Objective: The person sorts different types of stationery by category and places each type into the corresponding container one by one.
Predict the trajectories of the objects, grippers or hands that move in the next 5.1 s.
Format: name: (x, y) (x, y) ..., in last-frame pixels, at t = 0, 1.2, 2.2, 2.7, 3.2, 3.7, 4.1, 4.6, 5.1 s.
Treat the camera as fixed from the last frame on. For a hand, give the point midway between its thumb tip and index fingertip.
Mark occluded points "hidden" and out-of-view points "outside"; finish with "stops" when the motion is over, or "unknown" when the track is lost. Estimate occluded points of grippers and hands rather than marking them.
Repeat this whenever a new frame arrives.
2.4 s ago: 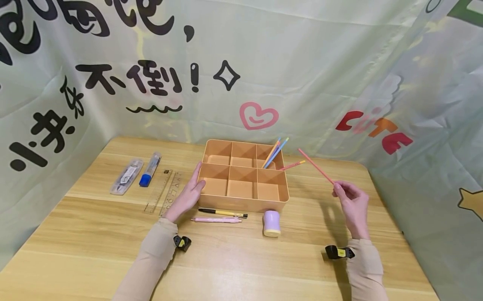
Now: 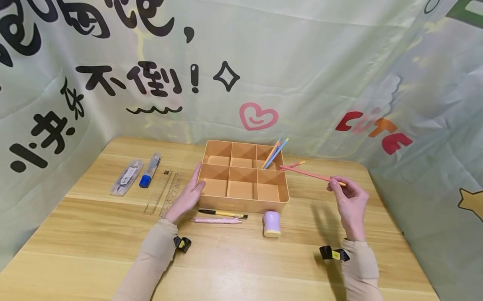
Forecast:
pink pencil with yellow end: (312, 176) (307, 177) (306, 177) (304, 178) (306, 169) (296, 160) (289, 161) stops
right hand: (336, 179) (331, 180) (330, 181) (328, 181) (328, 170) (314, 156) (317, 153) (313, 182) (306, 186)

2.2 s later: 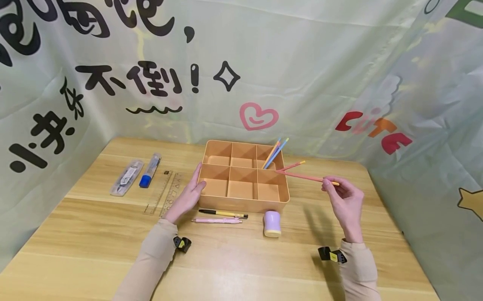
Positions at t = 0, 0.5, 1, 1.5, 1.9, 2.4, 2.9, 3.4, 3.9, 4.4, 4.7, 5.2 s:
pink pencil with yellow end: (306, 177) (304, 178) (306, 169) (296, 160) (289, 161) stops
right hand: (330, 180) (328, 181) (328, 170) (314, 156) (317, 153) (313, 182) (307, 186) (304, 185) (304, 186) (301, 193) stops

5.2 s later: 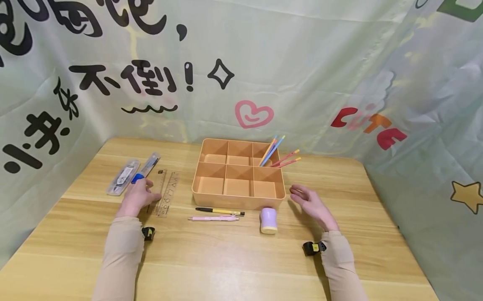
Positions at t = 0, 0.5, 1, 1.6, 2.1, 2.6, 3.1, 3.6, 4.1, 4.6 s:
clear plain ruler with dark logo: (153, 189) (154, 189) (155, 185) (140, 168) (138, 166) (142, 163) (144, 162) (144, 161) (144, 161) (148, 163)
left hand: (158, 192) (158, 194) (156, 193) (149, 170) (149, 163) (150, 160) (153, 158) (154, 159) (155, 160) (160, 162)

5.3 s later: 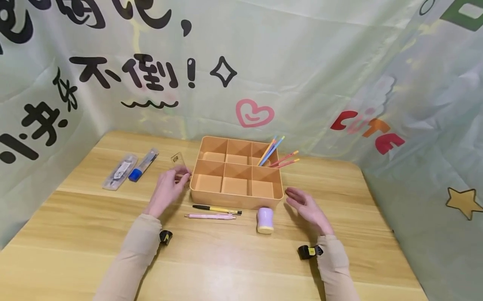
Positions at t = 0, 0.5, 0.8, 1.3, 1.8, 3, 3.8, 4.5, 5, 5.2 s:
clear plain ruler with dark logo: (183, 171) (162, 164) (156, 162) (150, 160) (150, 155) (225, 142) (235, 149) stops
left hand: (192, 174) (173, 161) (164, 155) (151, 150) (146, 148) (222, 129) (206, 140) (172, 175) (173, 188) (174, 190)

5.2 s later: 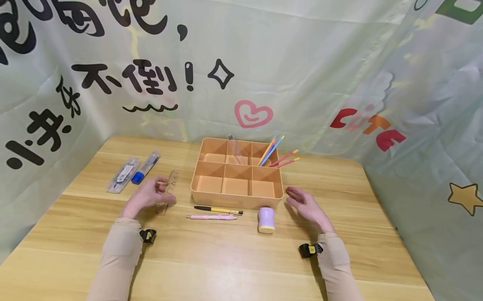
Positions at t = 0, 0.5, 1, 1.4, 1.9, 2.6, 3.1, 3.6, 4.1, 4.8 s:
clear stencil ruler: (168, 191) (168, 191) (169, 190) (169, 190) (172, 189) (174, 190) (175, 183) (171, 171) (166, 161) (160, 155)
left hand: (175, 192) (174, 194) (174, 196) (171, 197) (167, 201) (168, 202) (169, 194) (165, 177) (161, 167) (157, 162)

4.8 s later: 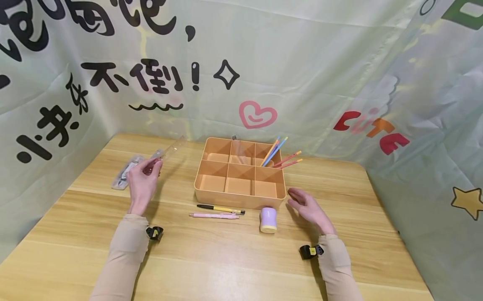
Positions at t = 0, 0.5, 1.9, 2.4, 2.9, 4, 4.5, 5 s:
clear stencil ruler: (165, 153) (165, 153) (191, 151) (218, 149) (222, 148) (236, 150) stops
left hand: (162, 160) (161, 159) (189, 152) (210, 145) (217, 141) (235, 145) (238, 141) (217, 142)

